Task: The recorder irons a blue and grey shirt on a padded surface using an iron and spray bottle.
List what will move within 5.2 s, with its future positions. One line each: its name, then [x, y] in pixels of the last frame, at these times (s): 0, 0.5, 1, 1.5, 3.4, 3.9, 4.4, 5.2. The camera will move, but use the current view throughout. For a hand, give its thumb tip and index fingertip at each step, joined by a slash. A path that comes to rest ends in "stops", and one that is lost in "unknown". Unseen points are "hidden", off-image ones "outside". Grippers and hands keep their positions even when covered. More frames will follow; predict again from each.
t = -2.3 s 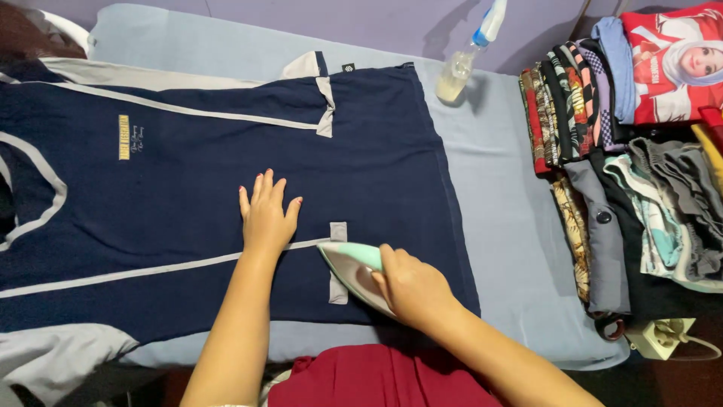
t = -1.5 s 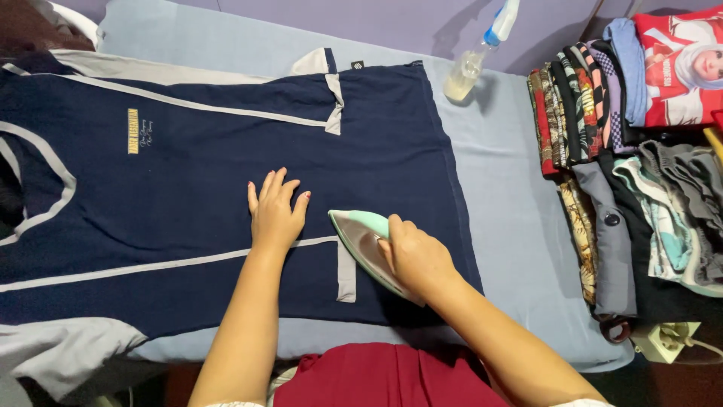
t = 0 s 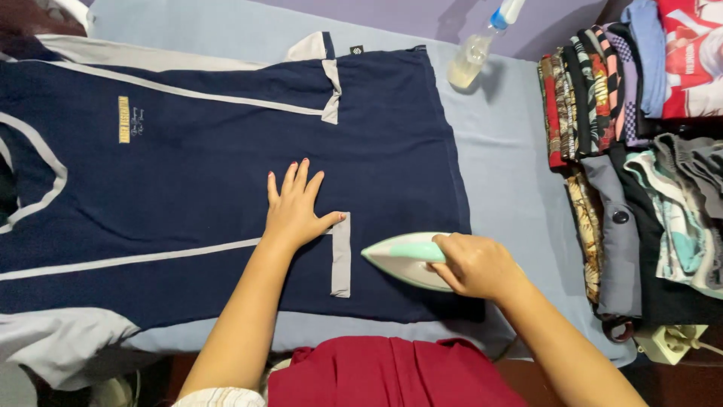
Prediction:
mint green and white iron: [416, 260] [387, 262] [486, 208] [493, 187] [545, 72] stops
navy blue and grey shirt: [232, 187] [232, 187] [232, 187] [232, 187] [240, 185] [260, 175] [261, 197] [261, 228]
left hand: [342, 219]/[318, 174] [340, 216]/[320, 174] [405, 248]/[384, 205] [437, 272]/[418, 220] [29, 321]/outside unknown
right hand: [430, 259]/[438, 242] [398, 267]/[405, 248] [491, 193]/[507, 192] [496, 174]/[515, 174] [455, 260]/[469, 249] [532, 228]/[534, 206] [505, 305]/[500, 295] [441, 122]/[442, 103]

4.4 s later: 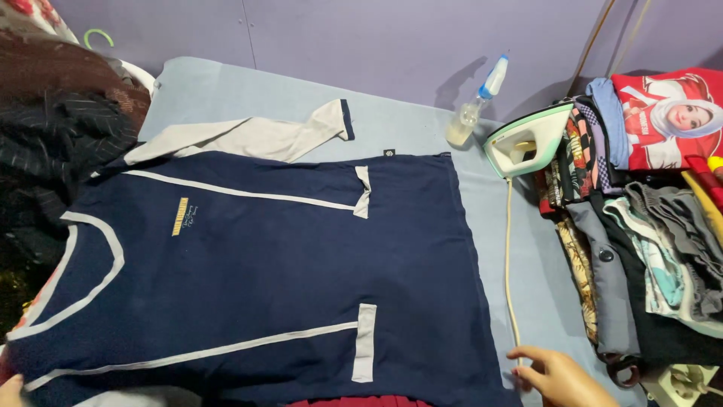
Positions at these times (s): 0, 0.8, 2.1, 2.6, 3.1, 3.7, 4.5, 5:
navy blue and grey shirt: [266, 259] [266, 283] [268, 275] [260, 278] stops
clear spray bottle with blue and white nozzle: [472, 111] [472, 111] [472, 111] [472, 111] [481, 122] [473, 272] [477, 322] [512, 320]
right hand: [513, 370]/[507, 358] [439, 181]/[440, 163] [416, 194]/[434, 173] [444, 167]/[465, 153] [482, 115]/[498, 101] [461, 263]/[468, 231] [449, 299]/[459, 278] [492, 293]/[508, 279]

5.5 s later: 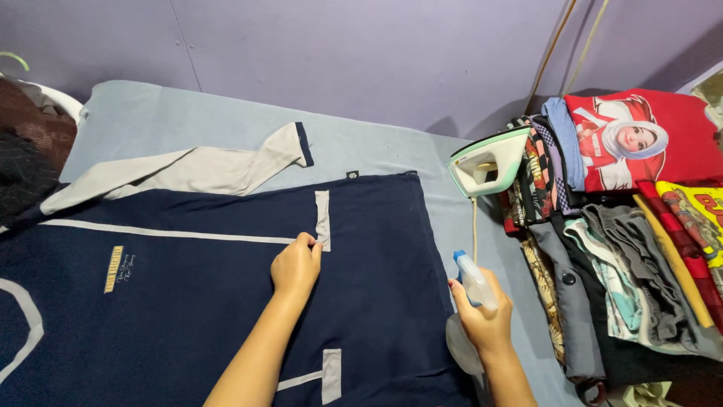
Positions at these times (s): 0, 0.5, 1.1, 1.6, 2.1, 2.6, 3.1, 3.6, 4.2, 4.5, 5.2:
mint green and white iron: [488, 164] [488, 164] [488, 164] [488, 164] [479, 188] [420, 286] [424, 217] [418, 213] [387, 205] [412, 210] [389, 214]
clear spray bottle with blue and white nozzle: [470, 311] [447, 278] [445, 124] [435, 127] stops
left hand: [320, 243]/[312, 245] [320, 243]/[312, 244] [320, 244]/[313, 248] [319, 243]/[311, 246] [321, 241]/[310, 244] [320, 242]/[307, 237] [323, 215]/[311, 197] [320, 209]/[301, 193] [338, 232]/[320, 203] [336, 230]/[316, 201] [291, 210]/[280, 191]
right hand: [453, 281]/[467, 269] [429, 254]/[438, 240] [444, 101]/[468, 89] [472, 186]/[491, 185] [495, 187]/[508, 177] [427, 277]/[440, 256] [433, 196]/[447, 192] [425, 197]/[438, 184] [392, 193]/[401, 176] [419, 193]/[430, 182] [393, 195]/[407, 182]

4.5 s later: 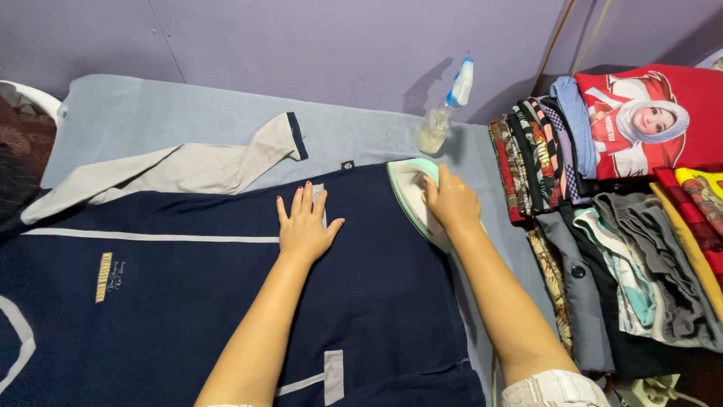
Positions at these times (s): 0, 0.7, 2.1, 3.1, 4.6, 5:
mint green and white iron: [420, 199] [397, 203] [341, 210] [350, 220] [371, 259] [365, 222]
left hand: [342, 220]/[321, 190] [296, 198]/[284, 179] [311, 247]/[304, 250] [307, 253]/[298, 256] [229, 246]/[186, 229] [198, 238]/[153, 222]
right hand: [426, 182]/[438, 171] [401, 184]/[414, 170] [346, 197]/[354, 176] [358, 209]/[361, 188] [379, 243]/[394, 220] [373, 202]/[386, 181]

